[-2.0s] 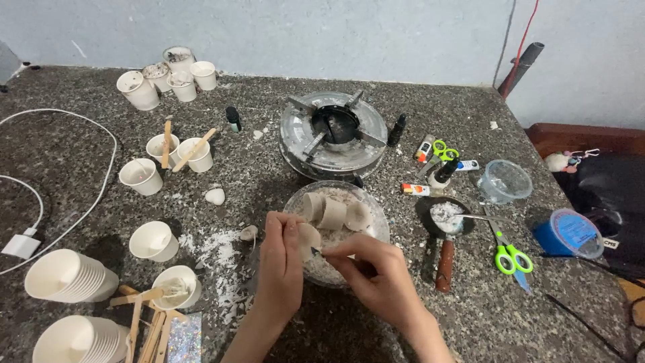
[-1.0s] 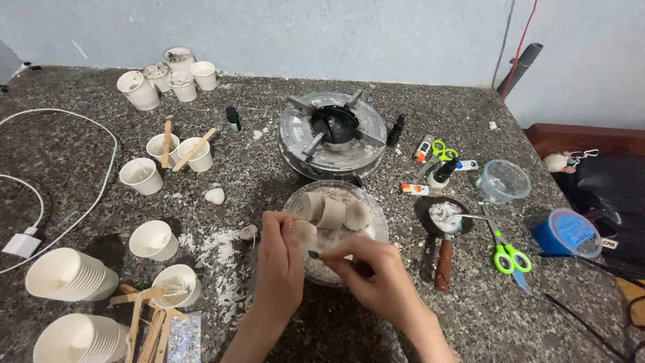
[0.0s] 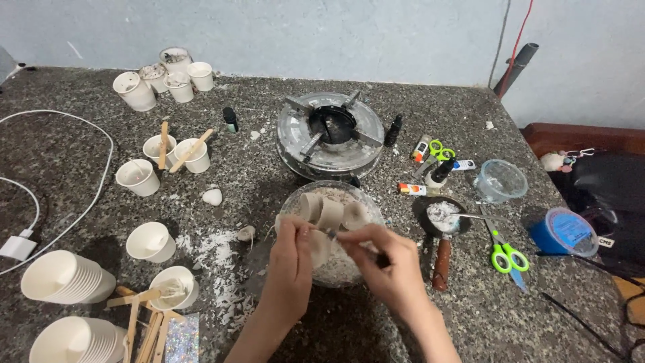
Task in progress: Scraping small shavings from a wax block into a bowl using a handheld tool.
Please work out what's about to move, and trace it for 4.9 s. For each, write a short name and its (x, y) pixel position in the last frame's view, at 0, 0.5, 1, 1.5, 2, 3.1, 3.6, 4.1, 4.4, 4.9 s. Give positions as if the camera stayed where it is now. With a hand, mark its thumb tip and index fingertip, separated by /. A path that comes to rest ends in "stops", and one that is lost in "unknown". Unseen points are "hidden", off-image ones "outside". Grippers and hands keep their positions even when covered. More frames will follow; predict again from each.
off-white cylindrical wax block: (316, 248) (309, 242) (317, 250) (301, 239) (302, 240) (307, 239) (302, 240) (312, 248) (321, 253) (311, 241)
small black scraping blade: (347, 241) (332, 254) (343, 239) (327, 261) (328, 262) (335, 258) (327, 264) (336, 253) (348, 241) (335, 264)
left hand: (306, 234)/(317, 244) (294, 227)/(309, 235) (308, 232)/(320, 242) (286, 227)/(298, 231) (284, 229)/(297, 230) (292, 226)/(306, 235) (283, 230)/(292, 230) (297, 232)/(307, 238) (311, 235)/(319, 244) (295, 228)/(305, 236)
right hand: (348, 246)/(340, 239) (331, 258)/(325, 251) (339, 248)/(335, 239) (325, 264)/(321, 260) (327, 264)/(323, 261) (333, 262)/(329, 256) (327, 266)/(321, 262) (335, 255)/(331, 251) (340, 248)/(337, 241) (336, 264)/(332, 265)

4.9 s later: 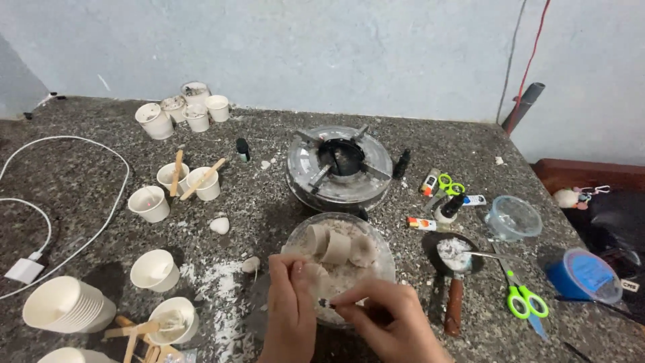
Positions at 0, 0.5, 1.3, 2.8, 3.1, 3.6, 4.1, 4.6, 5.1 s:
off-white cylindrical wax block: (314, 279) (307, 281) (310, 285) (313, 286) (326, 297) (306, 283) (304, 284) (309, 287) (313, 289)
small black scraping blade: (339, 307) (329, 311) (333, 312) (335, 305) (356, 281) (335, 317) (334, 313) (334, 308) (338, 303)
left hand: (298, 266)/(308, 274) (287, 268)/(299, 271) (291, 270)/(303, 278) (297, 272)/(306, 280) (313, 277)/(321, 290) (287, 272)/(297, 272) (283, 272)/(294, 271) (289, 272)/(302, 274) (297, 268)/(309, 277)
right hand: (339, 307)/(336, 307) (325, 310)/(325, 310) (332, 312)/(328, 310) (337, 306)/(334, 303) (356, 286)/(352, 282) (328, 318)/(327, 316) (332, 313)/(331, 312) (334, 309)/(333, 306) (337, 305)/(335, 301)

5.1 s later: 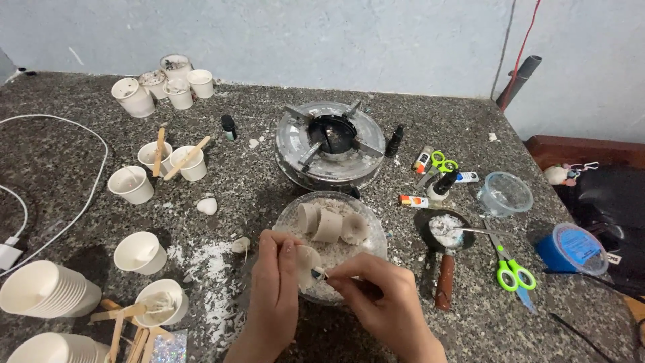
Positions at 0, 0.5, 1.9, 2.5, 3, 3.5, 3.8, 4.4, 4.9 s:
off-white cylindrical wax block: (306, 265) (324, 279) (309, 264) (310, 268) (304, 261) (310, 268) (311, 270) (313, 270) (309, 244)
small black scraping blade: (332, 278) (356, 253) (332, 281) (337, 271) (324, 288) (331, 277) (333, 272) (353, 250) (338, 272)
left hand: (289, 244)/(302, 253) (314, 256)/(326, 269) (294, 249)/(309, 253) (298, 248)/(312, 259) (286, 247)/(299, 253) (292, 248)/(305, 255) (302, 249)/(309, 262) (302, 248)/(310, 264) (309, 221)/(318, 230)
right hand: (330, 280)/(329, 276) (362, 256)/(355, 252) (329, 286)/(328, 279) (335, 275)/(334, 271) (323, 290)/(323, 287) (329, 280)/(328, 276) (333, 276)/(332, 271) (354, 256)/(350, 249) (336, 276)/(335, 269)

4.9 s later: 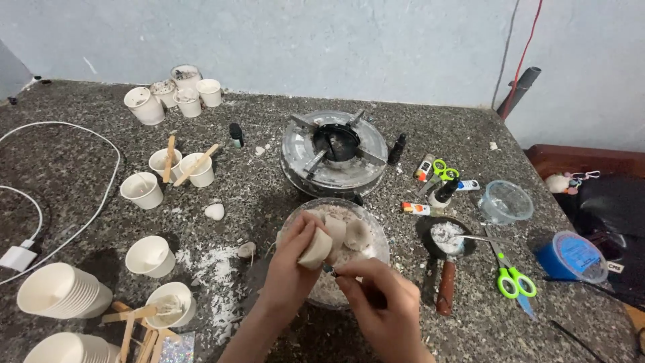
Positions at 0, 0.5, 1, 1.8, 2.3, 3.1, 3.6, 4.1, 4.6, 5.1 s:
off-white cylindrical wax block: (314, 248) (313, 257) (315, 265) (312, 260) (315, 263) (313, 262) (315, 266) (315, 270) (316, 267) (309, 260)
small black scraping blade: (343, 275) (335, 281) (368, 259) (340, 278) (348, 266) (361, 262) (345, 275) (339, 280) (338, 279) (331, 283)
left hand: (315, 225)/(324, 235) (310, 231)/(319, 244) (309, 238)/(324, 249) (304, 237)/(318, 238) (304, 236)/(318, 248) (302, 236)/(315, 229) (307, 240)/(321, 240) (303, 242)/(303, 232) (306, 237)/(318, 255) (296, 235)/(315, 244)
right hand: (341, 278)/(340, 272) (334, 285)/(333, 280) (365, 263)/(359, 258) (336, 283)/(336, 274) (348, 269)/(349, 268) (356, 265)/(355, 258) (343, 273)/(340, 279) (340, 279)/(334, 280) (335, 279)/(328, 277) (332, 286)/(328, 279)

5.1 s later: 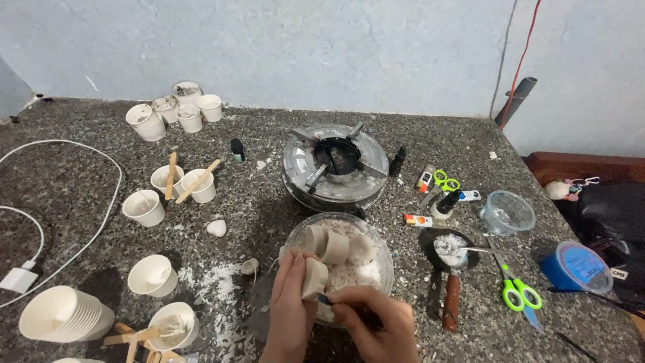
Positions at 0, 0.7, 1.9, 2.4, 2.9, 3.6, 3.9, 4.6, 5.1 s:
small black scraping blade: (337, 305) (337, 305) (346, 295) (348, 296) (343, 302) (339, 308) (340, 302) (337, 311) (341, 305)
left hand: (300, 254)/(319, 263) (304, 256)/(322, 268) (311, 257)/(323, 268) (308, 260)/(321, 249) (309, 262)/(321, 274) (306, 258)/(319, 268) (310, 259)/(325, 264) stops
right hand: (337, 307)/(334, 300) (339, 304)/(335, 303) (347, 294)/(344, 289) (347, 297)/(344, 292) (340, 302)/(333, 303) (334, 311)/(335, 305) (337, 306)/(337, 300) (331, 313)/(332, 310) (333, 307)/(334, 304)

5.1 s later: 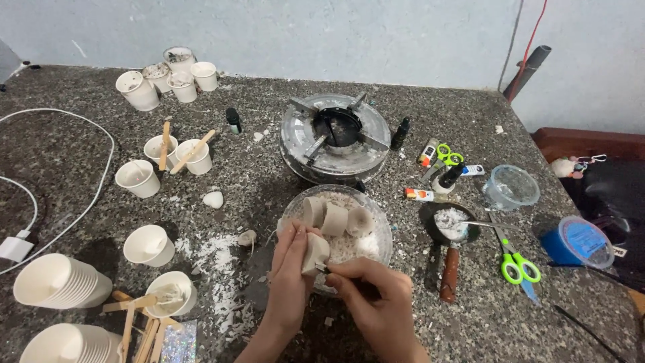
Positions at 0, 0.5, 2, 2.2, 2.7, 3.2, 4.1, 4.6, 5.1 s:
small black scraping blade: (337, 274) (337, 270) (341, 267) (345, 264) (343, 267) (342, 266) (337, 271) (348, 267) (340, 270)
left hand: (303, 230)/(319, 236) (305, 227)/(322, 235) (307, 230)/(326, 230) (312, 235)/(326, 242) (308, 232)/(322, 244) (304, 232)/(312, 216) (304, 234)/(302, 221) (307, 236)/(313, 221) (307, 234)/(304, 221)
right hand: (328, 276)/(330, 273) (332, 271)/(331, 267) (332, 272)/(332, 271) (344, 266)/(335, 268) (340, 268)/(334, 271) (336, 271)/(334, 265) (331, 276)/(328, 266) (343, 270)/(342, 259) (333, 276)/(328, 261)

